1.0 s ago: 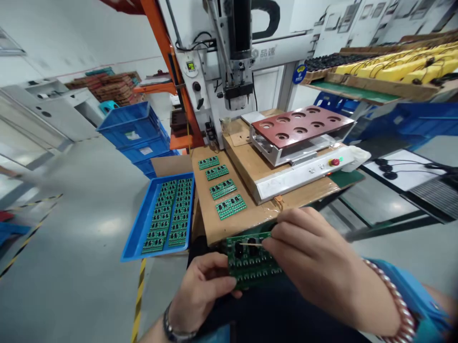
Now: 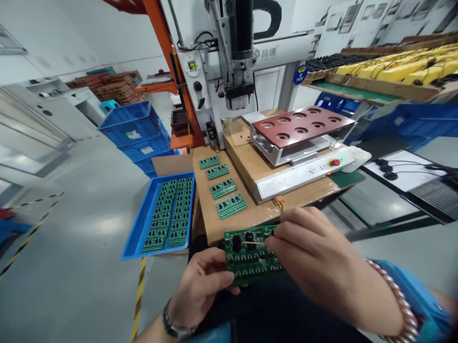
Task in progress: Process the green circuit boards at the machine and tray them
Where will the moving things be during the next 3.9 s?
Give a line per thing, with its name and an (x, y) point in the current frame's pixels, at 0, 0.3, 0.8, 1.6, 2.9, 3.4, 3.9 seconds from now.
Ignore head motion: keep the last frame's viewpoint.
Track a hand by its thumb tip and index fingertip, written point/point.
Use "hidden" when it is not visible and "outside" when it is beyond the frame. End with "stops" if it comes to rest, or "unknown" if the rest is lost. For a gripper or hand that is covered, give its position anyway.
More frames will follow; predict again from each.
green circuit board: (256, 253) (255, 252) (254, 250) (242, 216) (185, 213) (178, 195) (139, 240)
thin wooden stick: (255, 243) (255, 245) (254, 248) (320, 224) hidden hidden hidden
left hand: (237, 277)/(233, 266) (236, 276)/(231, 264) (236, 273)/(232, 265) (215, 245)/(214, 239) (171, 236)/(164, 230) (171, 209)/(164, 207) (127, 258)/(122, 257)
right hand: (276, 252)/(272, 257) (275, 255)/(270, 257) (276, 258)/(270, 260) (333, 242)/(331, 237) unknown

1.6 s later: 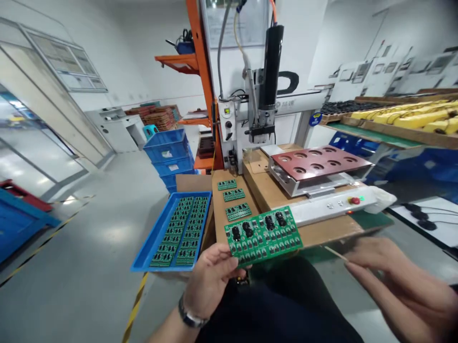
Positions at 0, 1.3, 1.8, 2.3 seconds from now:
green circuit board: (263, 236) (209, 227) (200, 211) (158, 249)
left hand: (239, 259)/(238, 253) (196, 247)/(189, 240) (193, 223)/(186, 221) (146, 265)/(141, 263)

